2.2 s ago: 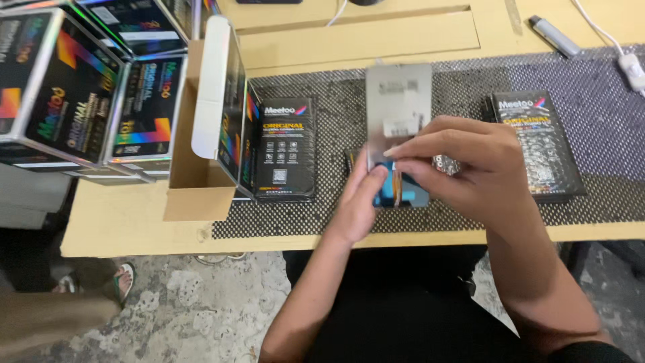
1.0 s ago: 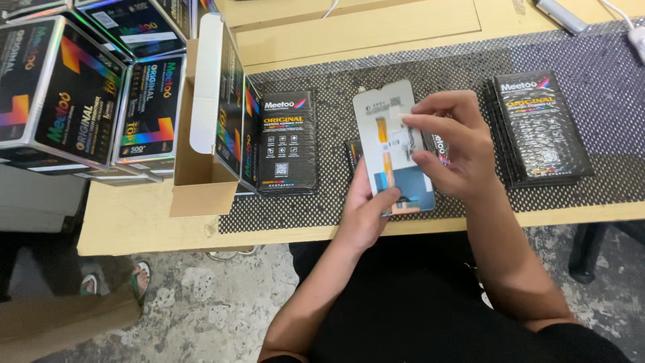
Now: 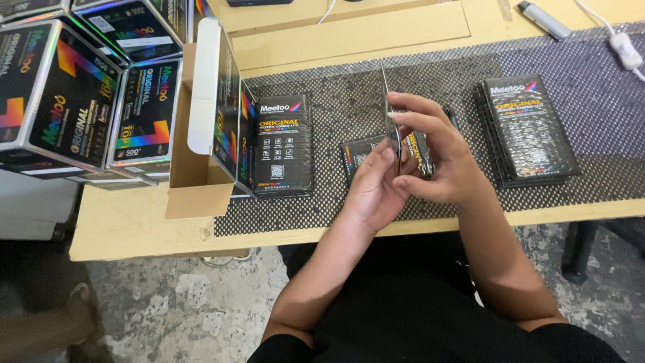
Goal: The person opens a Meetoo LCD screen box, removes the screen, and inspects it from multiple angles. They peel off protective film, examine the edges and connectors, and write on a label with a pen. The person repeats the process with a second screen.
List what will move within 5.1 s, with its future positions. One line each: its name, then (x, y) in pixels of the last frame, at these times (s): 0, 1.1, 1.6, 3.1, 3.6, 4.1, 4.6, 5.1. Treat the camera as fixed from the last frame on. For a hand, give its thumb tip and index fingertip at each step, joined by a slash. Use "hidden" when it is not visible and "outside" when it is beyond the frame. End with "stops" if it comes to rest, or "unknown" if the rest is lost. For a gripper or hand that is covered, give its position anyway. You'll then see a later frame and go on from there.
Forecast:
phone LCD screen: (391, 123) (397, 123) (395, 135) (420, 187) (426, 178) (383, 109) (416, 105) (424, 103)
left hand: (391, 149)/(400, 155) (393, 152)/(403, 144) (392, 160)/(402, 131) (404, 176)/(401, 137) (405, 175)/(400, 139) (355, 148)/(332, 155) (411, 146)/(391, 148) (447, 180)/(444, 125)
right hand: (390, 194)/(392, 122) (422, 180)/(410, 146) (403, 173)/(402, 148) (429, 252)/(431, 208) (443, 239)/(446, 210) (420, 148)/(492, 89) (410, 162)/(424, 111) (438, 141)/(425, 101)

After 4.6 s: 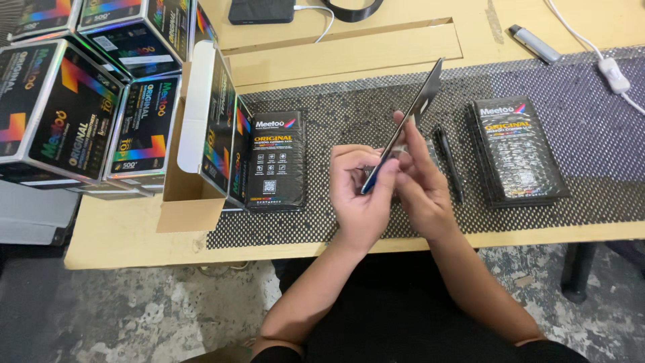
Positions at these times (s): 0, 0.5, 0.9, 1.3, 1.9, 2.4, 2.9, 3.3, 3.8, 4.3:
phone LCD screen: (404, 125) (412, 123) (405, 118) (413, 123) (419, 139) (431, 149) (432, 169) (425, 180) (404, 179) (427, 176)
printed clear protective film: hidden hidden hidden (411, 123) (419, 139) (431, 149) hidden hidden hidden (427, 176)
left hand: (397, 166)/(378, 167) (433, 200)/(428, 146) (418, 193)/(423, 166) (425, 209)/(430, 201) (429, 207)/(437, 203) (436, 207)/(449, 203) (446, 213)/(451, 204) (421, 249)/(439, 232) (417, 227)/(424, 224) (369, 195)/(344, 161)
right hand: (399, 179)/(413, 131) (426, 160)/(415, 120) (431, 161)/(407, 120) (421, 172)/(418, 121) (427, 188)/(432, 133) (424, 245)/(439, 154) (404, 252)/(418, 195) (402, 259)/(387, 195) (413, 171)/(366, 154) (400, 208)/(410, 120)

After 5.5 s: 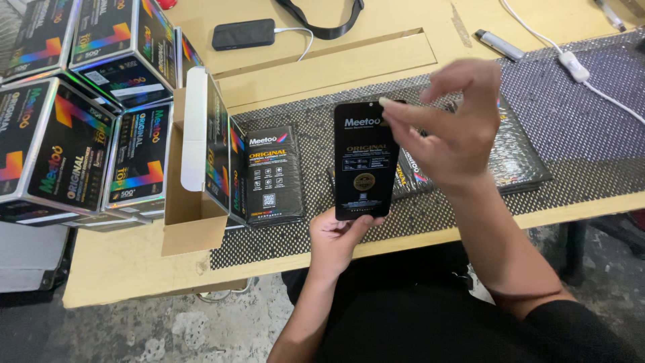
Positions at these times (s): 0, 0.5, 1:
phone LCD screen: (364, 159) (349, 150) (346, 151)
printed clear protective film: (364, 159) (351, 187) (384, 238)
left hand: (372, 222)/(375, 219) (368, 213)/(365, 212) (362, 215)/(361, 212)
right hand: (385, 116)/(392, 115) (369, 231)/(372, 234) (438, 283)/(431, 274)

